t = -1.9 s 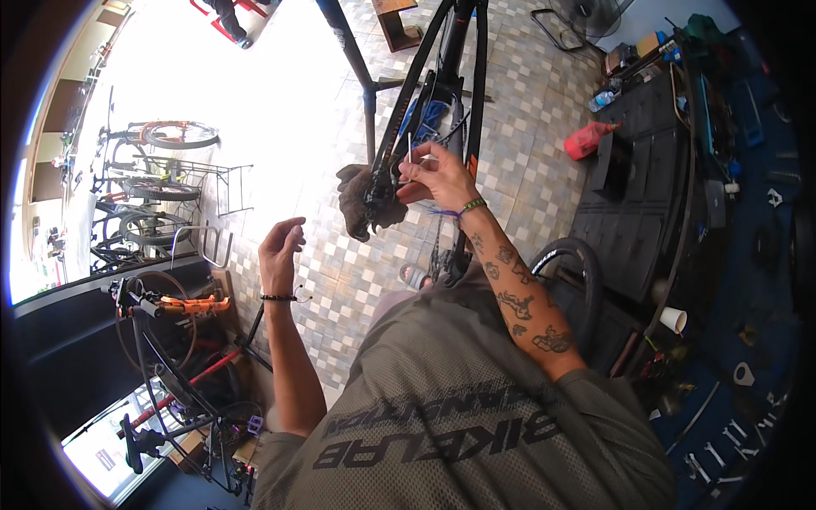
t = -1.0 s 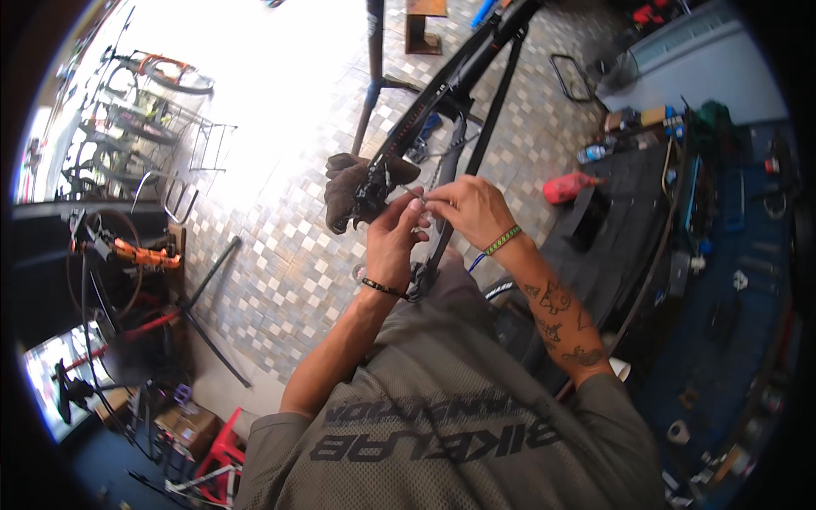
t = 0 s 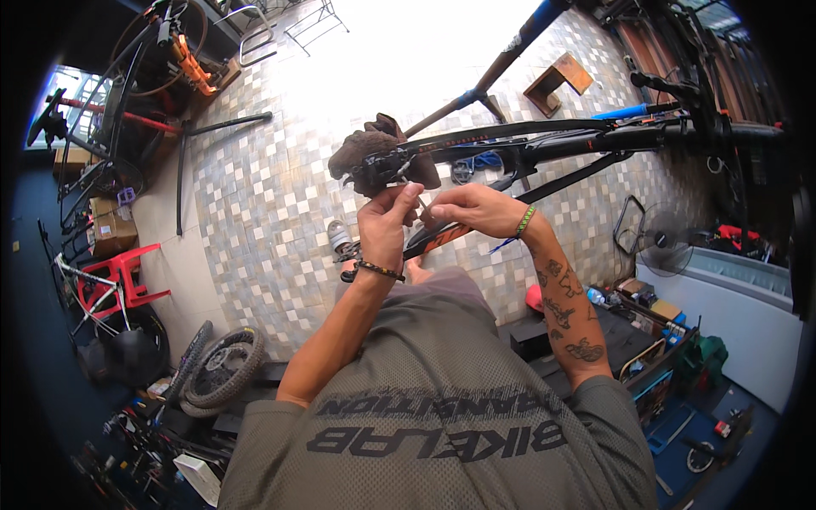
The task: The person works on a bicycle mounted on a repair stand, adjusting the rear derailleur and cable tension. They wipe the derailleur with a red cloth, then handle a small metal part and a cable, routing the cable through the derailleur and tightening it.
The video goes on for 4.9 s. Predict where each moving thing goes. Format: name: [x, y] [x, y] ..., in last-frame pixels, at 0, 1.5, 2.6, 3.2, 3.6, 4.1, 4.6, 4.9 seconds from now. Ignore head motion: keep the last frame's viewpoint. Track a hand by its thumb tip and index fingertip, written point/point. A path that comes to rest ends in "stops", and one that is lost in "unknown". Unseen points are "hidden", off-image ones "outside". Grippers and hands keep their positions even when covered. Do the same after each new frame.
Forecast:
small silver wrench: [421, 201] [423, 187] [425, 192] [422, 200] [433, 198] [426, 195] [428, 195] [417, 185]
right hand: [432, 214]/[431, 220] [431, 206]/[420, 202] [428, 197]/[427, 203] [427, 206]/[423, 205] [433, 219]/[436, 204] [428, 212]/[434, 215] [437, 218]/[437, 209] [427, 212]/[429, 208]

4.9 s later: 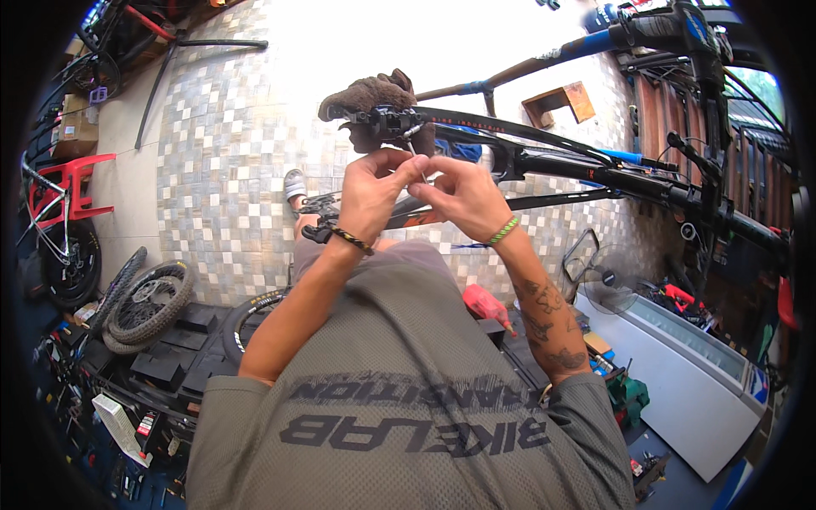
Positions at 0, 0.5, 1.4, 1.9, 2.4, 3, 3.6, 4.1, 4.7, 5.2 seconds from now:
small silver wrench: [414, 154] [417, 159] [418, 181] [424, 189] [418, 184] [411, 178] [411, 183] [415, 174] [410, 175] [420, 187]
left hand: [423, 160]/[420, 162] [419, 160]/[419, 165] [412, 163]/[417, 172] [416, 166]/[424, 176] [404, 168]/[411, 177] [406, 158]/[417, 164] [403, 162]/[406, 164] [410, 165]/[415, 161] [399, 161]/[408, 156] [411, 166]/[420, 168]
right hand: [417, 186]/[418, 182] [420, 193]/[432, 179] [433, 155]/[433, 132] [427, 149]/[425, 137] [425, 151]/[424, 136] [416, 150]/[420, 136] [413, 200]/[414, 134] [411, 204]/[414, 139] [406, 142]/[409, 140] [416, 153]/[418, 150]

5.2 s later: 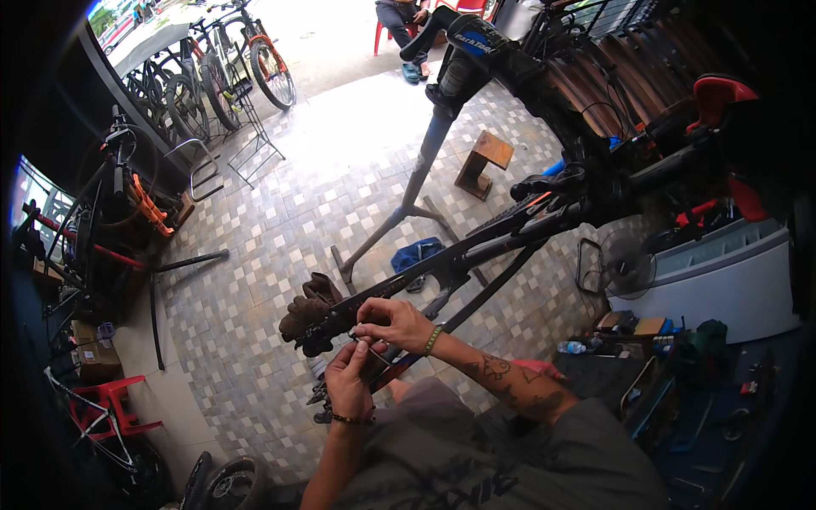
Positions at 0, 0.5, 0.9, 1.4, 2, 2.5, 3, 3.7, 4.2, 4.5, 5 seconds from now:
thin black brake cable hose: hidden hidden hidden hidden hidden hidden [364, 261] [401, 236] [373, 197] [361, 180] [339, 194]
left hand: [360, 343]/[368, 339] [360, 344]/[369, 340] [367, 344]/[377, 340] [346, 379]/[358, 375] [338, 277]/[337, 269] [365, 289]/[358, 280] [336, 258]/[335, 251] [341, 184]/[343, 177] [345, 187]/[348, 180] [333, 159]/[334, 165] [294, 185]/[293, 190]
right hand: [358, 331]/[361, 325] [356, 332]/[353, 331] [362, 328]/[360, 327] [367, 311]/[367, 315] [371, 286]/[367, 289] [364, 280]/[361, 281] [379, 304]/[396, 283] [377, 314]/[397, 295] [339, 205]/[361, 192] [334, 187]/[346, 175] [495, 227]/[530, 222]

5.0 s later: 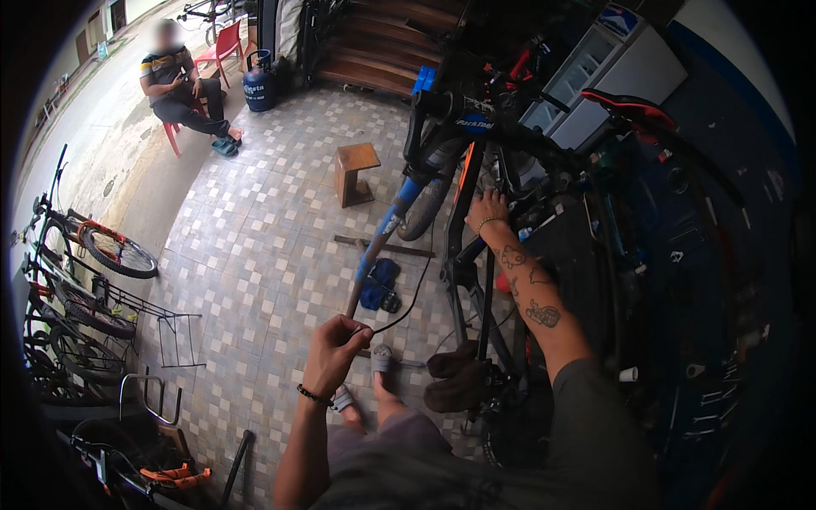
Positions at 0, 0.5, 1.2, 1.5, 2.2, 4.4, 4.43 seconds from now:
thin black brake cable hose: [414, 301] [419, 288] [430, 288] [432, 287] [433, 276] [462, 259] [478, 264]
left hand: [370, 331]/[365, 334] [365, 343]/[361, 346] [379, 339]/[373, 342] [382, 337]/[376, 340] [381, 341]/[374, 344] [484, 147]/[486, 143] [494, 164]/[494, 164]
right hand: [465, 220]/[481, 197] [472, 200]/[475, 178] [470, 210]/[469, 191] [472, 204]/[475, 185] [482, 223]/[479, 201] [480, 306]/[492, 294] [485, 311]/[497, 299]

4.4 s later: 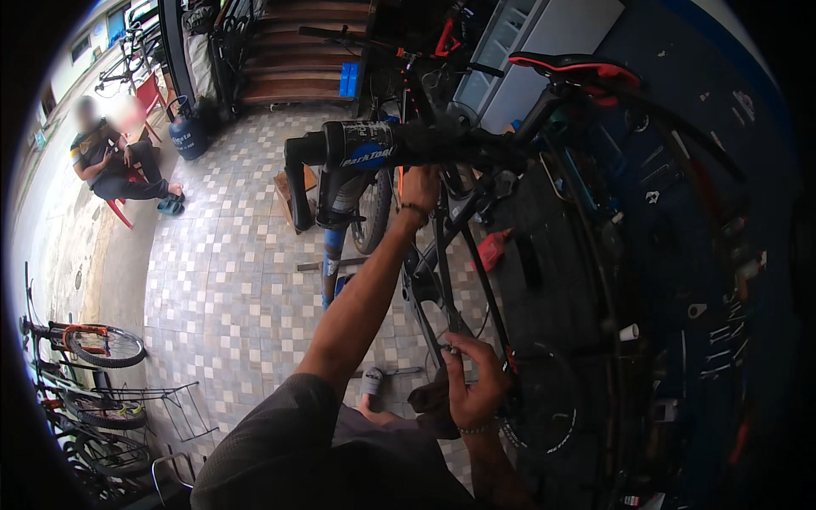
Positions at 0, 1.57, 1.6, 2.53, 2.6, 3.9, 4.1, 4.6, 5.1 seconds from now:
thin black brake cable hose: [418, 306] hidden hidden hidden hidden [360, 322] [367, 326] [395, 335] [399, 333]
left hand: [420, 159]/[422, 157] [211, 435]/[213, 424] [222, 455]/[223, 445] outside outside [312, 393]/[318, 395] [296, 375]/[307, 376] [390, 254]/[400, 249] [426, 167]/[429, 156]
right hand: [439, 355]/[449, 343] [402, 283]/[409, 270] [384, 288]/[393, 273] [297, 269]/[314, 253] [304, 268]/[321, 251] [392, 378]/[399, 368] [396, 385]/[402, 376] [418, 386]/[425, 376] [419, 397]/[428, 387]

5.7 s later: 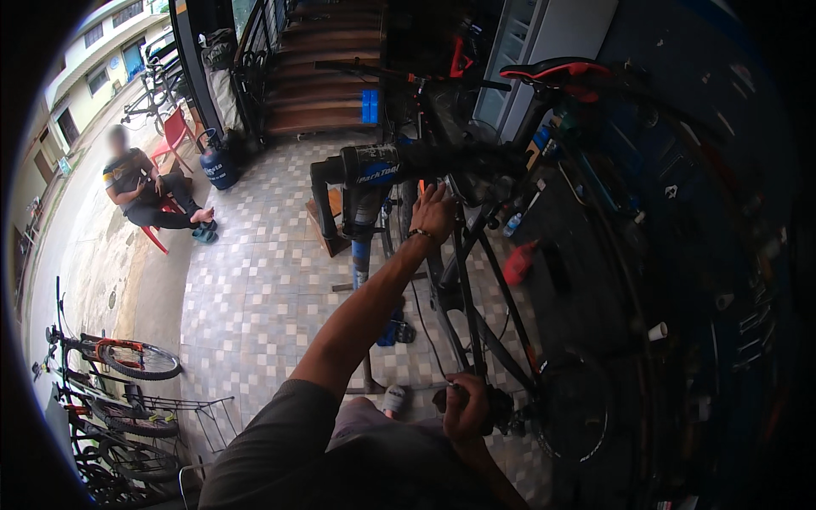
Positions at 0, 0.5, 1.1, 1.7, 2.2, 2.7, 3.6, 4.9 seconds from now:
thin black brake cable hose: [420, 319] [417, 316] [393, 295] [379, 279] [405, 261] [417, 253] hidden hidden
left hand: [450, 212]/[453, 199] [425, 234]/[424, 231] [331, 355]/[334, 348] unknown
right hand: [450, 389]/[457, 379] [453, 383]/[458, 373] [452, 335]/[456, 327] [437, 254]/[440, 246] [432, 224]/[436, 215] [429, 226]/[433, 218] [424, 224]/[431, 216] [367, 220]/[380, 215]

